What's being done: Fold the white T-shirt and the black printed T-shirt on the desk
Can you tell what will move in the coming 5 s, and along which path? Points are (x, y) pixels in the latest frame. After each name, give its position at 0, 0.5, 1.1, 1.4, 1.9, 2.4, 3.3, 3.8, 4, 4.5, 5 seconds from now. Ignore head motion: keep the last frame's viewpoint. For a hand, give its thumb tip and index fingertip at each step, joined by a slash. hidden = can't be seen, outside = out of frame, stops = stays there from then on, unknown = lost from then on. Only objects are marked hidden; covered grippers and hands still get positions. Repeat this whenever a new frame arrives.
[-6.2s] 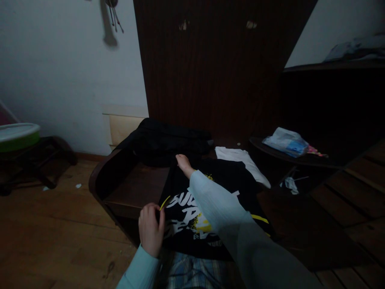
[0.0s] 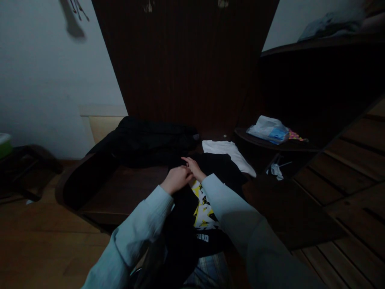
left hand: (193, 177)/(190, 179) (191, 168)/(191, 168) (192, 173)/(193, 166) (190, 173)/(191, 167) (180, 163)/(183, 158) (183, 167)/(184, 158) (186, 169)/(187, 161) (186, 170)/(187, 164) (186, 170)/(187, 164) (187, 170)/(189, 165) (192, 179)/(197, 173)
right hand: (184, 166)/(179, 159) (191, 159)/(188, 152) (236, 167)/(237, 169) (235, 168)/(237, 172) (231, 164)/(228, 161) (225, 169)/(227, 174) (201, 182)/(205, 179) (199, 182)/(196, 183) (197, 187)/(195, 188) (215, 201)/(209, 196) (219, 204)/(213, 203)

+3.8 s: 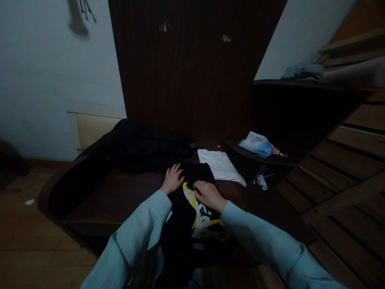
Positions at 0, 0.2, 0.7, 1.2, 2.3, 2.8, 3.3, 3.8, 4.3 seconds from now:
black printed T-shirt: (194, 218) (193, 220) (191, 218) (192, 219) (193, 220) (194, 220) (193, 222) (188, 226) (190, 228)
left hand: (183, 177)/(184, 172) (183, 177)/(184, 172) (184, 178)/(186, 173) (189, 187)/(194, 182) (188, 187)/(195, 184) (200, 169)/(197, 177) (195, 172)/(193, 178) (188, 164)/(191, 168) (185, 164)/(187, 166)
right hand: (196, 191)/(194, 191) (195, 195)/(192, 196) (212, 209)/(206, 204) (216, 213)/(210, 211) (192, 169)/(193, 167) (199, 165)/(199, 167) (230, 219)/(231, 218) (209, 259)/(198, 255) (195, 276)/(185, 274)

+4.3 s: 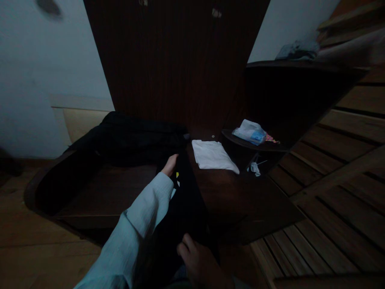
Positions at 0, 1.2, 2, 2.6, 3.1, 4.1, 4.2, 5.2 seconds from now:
left hand: (179, 155)/(180, 157) (175, 159)/(176, 156) (191, 196)/(197, 185) (189, 194)/(195, 184) (167, 161)/(166, 160) (173, 170)/(175, 169) (172, 169)/(175, 167) (172, 170)/(172, 163)
right hand: (189, 257)/(179, 256) (179, 266)/(174, 260) (186, 158)/(185, 155) (188, 155)/(184, 155) (179, 163)/(178, 162) (177, 164)/(177, 164) stops

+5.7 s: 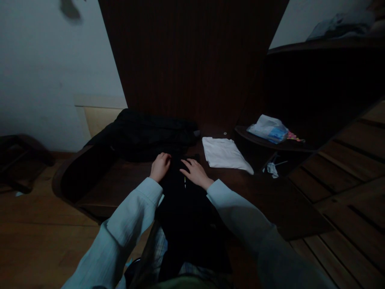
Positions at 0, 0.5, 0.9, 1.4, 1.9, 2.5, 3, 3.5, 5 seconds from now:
left hand: (169, 161)/(172, 159) (167, 163)/(166, 166) (165, 163)/(164, 165) (164, 159)/(164, 158) (162, 160)/(166, 153) (162, 162)/(167, 154) (167, 160)/(169, 153) (164, 157)/(167, 154) (173, 162)/(172, 160)

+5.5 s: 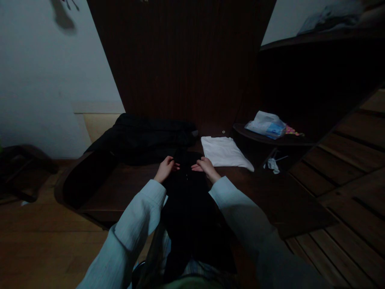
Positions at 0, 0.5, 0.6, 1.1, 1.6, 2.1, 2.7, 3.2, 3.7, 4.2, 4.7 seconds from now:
black printed T-shirt: (190, 210) (190, 212) (190, 212) (190, 213) (190, 216) (190, 200) (188, 178) stops
left hand: (176, 161)/(175, 161) (176, 161)/(168, 164) (175, 163)/(170, 161) (169, 165)/(173, 159) (167, 173)/(173, 163) (172, 160)/(181, 152) (169, 132)/(174, 124) (167, 157)/(167, 149) (162, 202)/(164, 192) (174, 214)/(164, 191) (167, 220)/(165, 199)
right hand: (195, 162)/(195, 160) (194, 156)/(193, 164) (194, 158)/(194, 164) (196, 167)/(194, 163) (197, 171)/(193, 160) (194, 164)/(195, 148) (192, 137)/(191, 123) (189, 162)/(187, 152) (188, 173)/(186, 164) stops

